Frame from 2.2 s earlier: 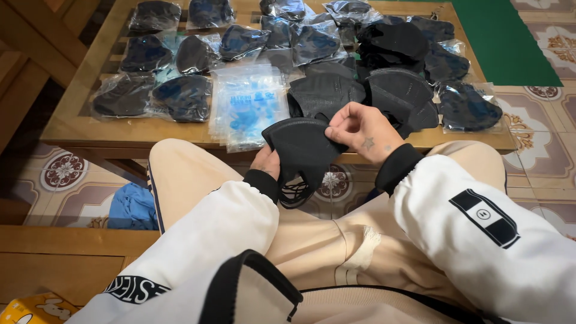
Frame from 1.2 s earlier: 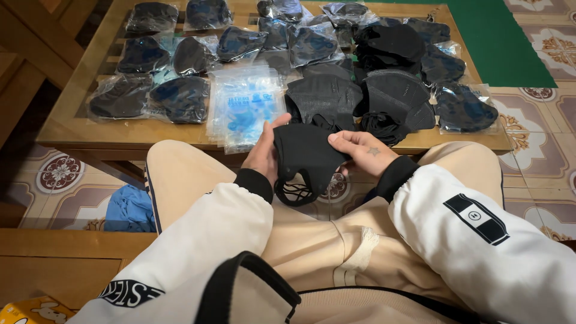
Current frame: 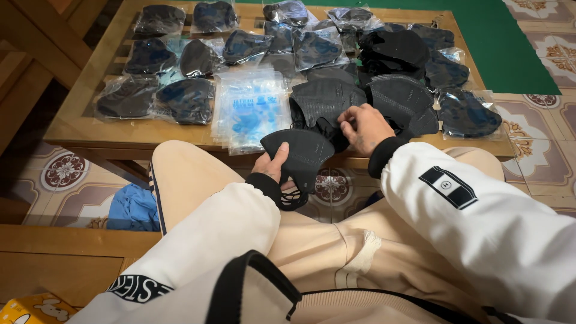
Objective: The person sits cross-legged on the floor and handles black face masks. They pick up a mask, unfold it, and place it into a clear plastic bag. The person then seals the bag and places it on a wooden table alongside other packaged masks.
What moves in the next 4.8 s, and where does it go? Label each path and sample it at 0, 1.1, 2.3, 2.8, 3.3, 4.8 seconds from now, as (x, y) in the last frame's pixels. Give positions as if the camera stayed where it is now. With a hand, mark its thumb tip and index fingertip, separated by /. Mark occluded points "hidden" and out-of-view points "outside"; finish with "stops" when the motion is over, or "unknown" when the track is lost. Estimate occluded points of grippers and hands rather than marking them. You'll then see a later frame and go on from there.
black face mask: (326, 103) (341, 96) (312, 155) (312, 156) (312, 157) (305, 156)
left hand: (298, 138)/(284, 146) (283, 140)/(284, 143) (305, 146)/(298, 145) (290, 126)/(284, 144) (283, 130)/(301, 122) (294, 145)/(283, 145)
right hand: (344, 124)/(341, 122) (363, 77)/(366, 61) (336, 141)/(341, 138) (332, 141)/(328, 148) (331, 145)/(326, 156) (346, 126)/(345, 116)

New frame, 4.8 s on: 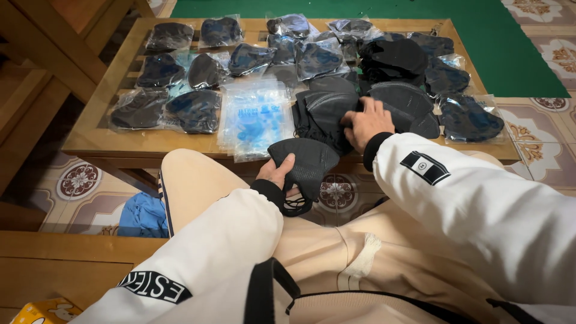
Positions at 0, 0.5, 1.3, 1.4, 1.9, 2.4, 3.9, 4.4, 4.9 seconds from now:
bunch of black face masks: (305, 166) (304, 164) (306, 168) (309, 168) (312, 169) (315, 172) (354, 153) stops
black face mask: (329, 111) (337, 111) (311, 161) (314, 161) (314, 164) (317, 167) (355, 149) stops
left hand: (296, 152)/(286, 152) (295, 149)/(282, 152) (297, 145)/(283, 150) (299, 145)/(285, 151) (307, 143)/(298, 152) (287, 133)/(305, 129) (241, 133)/(222, 132) (232, 129)/(224, 126) (265, 125)/(253, 114)
right hand: (346, 133)/(345, 123) (357, 103)/(357, 93) (337, 149)/(342, 143) (336, 152)/(341, 147) (334, 150)/(337, 149) (334, 154)/(329, 166) (361, 152)/(360, 151) stops

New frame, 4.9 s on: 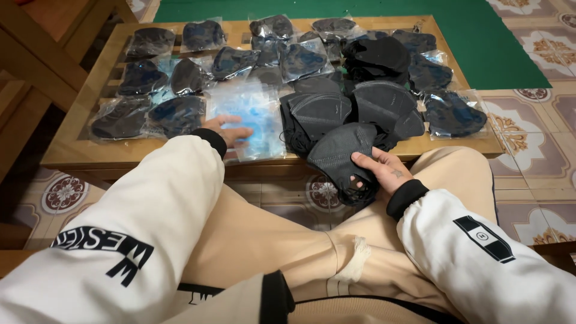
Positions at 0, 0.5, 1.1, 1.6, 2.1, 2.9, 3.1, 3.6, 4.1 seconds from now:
bunch of black face masks: (342, 157) (343, 155) (350, 98) (351, 115) (327, 147) (325, 147) (318, 151) (306, 125) (328, 118)
black face mask: (342, 154) (343, 152) (347, 96) (347, 112) (324, 148) (323, 147) (316, 151) (306, 125) (328, 118)
clear plastic bag: (245, 122) (245, 119) (296, 153) (301, 159) (306, 156) (316, 148) (323, 149) (310, 123) (328, 115)
left hand: (251, 132)/(238, 121) (233, 111)/(220, 105) (302, 134)/(294, 132) (312, 141)/(306, 135) (320, 137)/(313, 125) (298, 144)/(292, 131) (312, 140)/(307, 131) (289, 121)/(281, 119) (302, 124)/(301, 121)
right hand: (350, 155)/(349, 154) (351, 156)/(350, 154) (357, 100)/(355, 91) (350, 122)/(351, 119) (339, 146)/(341, 140) (345, 153)/(347, 157) (334, 155)/(336, 157) (379, 131)/(372, 132) (356, 142)/(356, 143)

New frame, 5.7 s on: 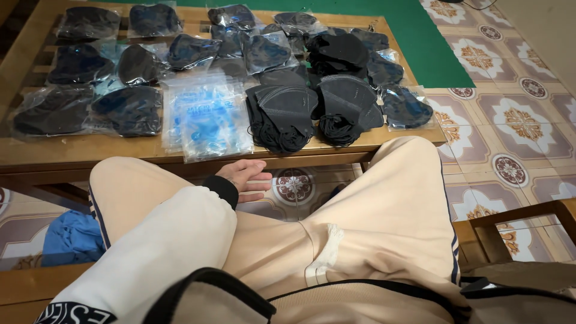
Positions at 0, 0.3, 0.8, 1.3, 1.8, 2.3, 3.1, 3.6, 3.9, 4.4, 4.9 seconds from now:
stack of blue-printed plastic bags: (208, 117) (208, 117) (208, 117) (208, 117) (208, 117) (194, 111) (201, 114) stops
black face mask: (351, 99) (351, 99) (351, 99) (351, 99) (351, 99) (351, 99) (351, 99) (346, 96) (351, 93) (351, 108) (287, 171)
left hand: (262, 165)/(264, 164) (261, 166)/(263, 164) (261, 166)/(263, 165) (260, 166)/(263, 164) (253, 163)/(251, 159) (222, 145)/(212, 145) (246, 165)/(245, 169) (256, 172)/(259, 173) (257, 172)/(260, 172) (274, 153)/(274, 156) (294, 164)/(283, 166)
right hand: (565, 170)/(570, 188) (536, 195)/(540, 211) (520, 206)/(521, 221) (497, 203)/(496, 214) (471, 199)/(470, 209) (516, 155)/(515, 165) (378, 118)/(381, 121) (352, 107)/(364, 78) (362, 95)/(370, 73) (379, 102)/(378, 98) (303, 160)/(301, 154)

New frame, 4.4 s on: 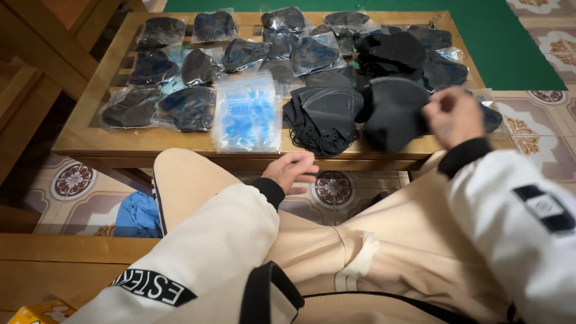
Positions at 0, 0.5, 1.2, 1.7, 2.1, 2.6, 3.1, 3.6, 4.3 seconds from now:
black face mask: (398, 112) (323, 174) (306, 176) (305, 176) (306, 176) (306, 177) (307, 176) (294, 164) (313, 173)
black face mask: hidden (400, 103) (400, 103) (400, 103) (400, 103) (393, 101) (404, 102) (331, 165) (317, 172)
left hand: (311, 155)/(312, 158) (332, 167)/(321, 168) (298, 162)/(289, 166) (301, 161)/(290, 167) (299, 160)/(289, 165) (298, 162)/(289, 168) (298, 163)/(296, 166) (308, 153)/(298, 157) (306, 142)/(299, 160)
right hand: (432, 107)/(431, 103) (341, 164)/(340, 158) (371, 159)/(369, 150) (368, 165)/(365, 161) (406, 113)/(409, 109) (398, 112)/(418, 81) (427, 91)/(430, 86) (359, 145)/(352, 139) (335, 155)/(335, 156)

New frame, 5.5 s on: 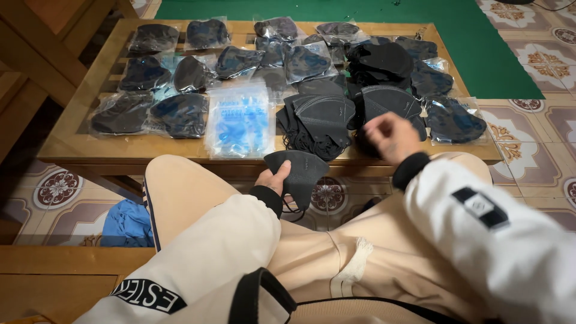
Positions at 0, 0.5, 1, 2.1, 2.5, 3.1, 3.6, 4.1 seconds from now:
black face mask: (297, 176) (300, 177) (301, 177) (299, 177) (307, 177) (310, 174) (310, 176) (301, 175)
black face mask: (299, 174) (301, 175) (303, 175) (302, 176) (308, 176) (310, 173) (311, 175) (301, 174)
black face mask: (393, 104) (383, 108) (387, 111) (311, 168) (310, 174) (311, 172) (310, 174) (302, 173)
left hand: (293, 159)/(285, 166) (295, 161)/(285, 171) (292, 163)/(293, 171) (295, 161)/(293, 167) (292, 135)/(290, 160) (286, 141)/(297, 132) (319, 158)/(310, 164) (289, 158)/(281, 165)
right hand: (368, 130)/(368, 126) (385, 123)/(401, 95) (406, 106)/(415, 91) (325, 151)/(332, 145) (324, 154)/(328, 149) (330, 158)/(326, 162) (326, 157)/(323, 160) (393, 123)/(397, 109)

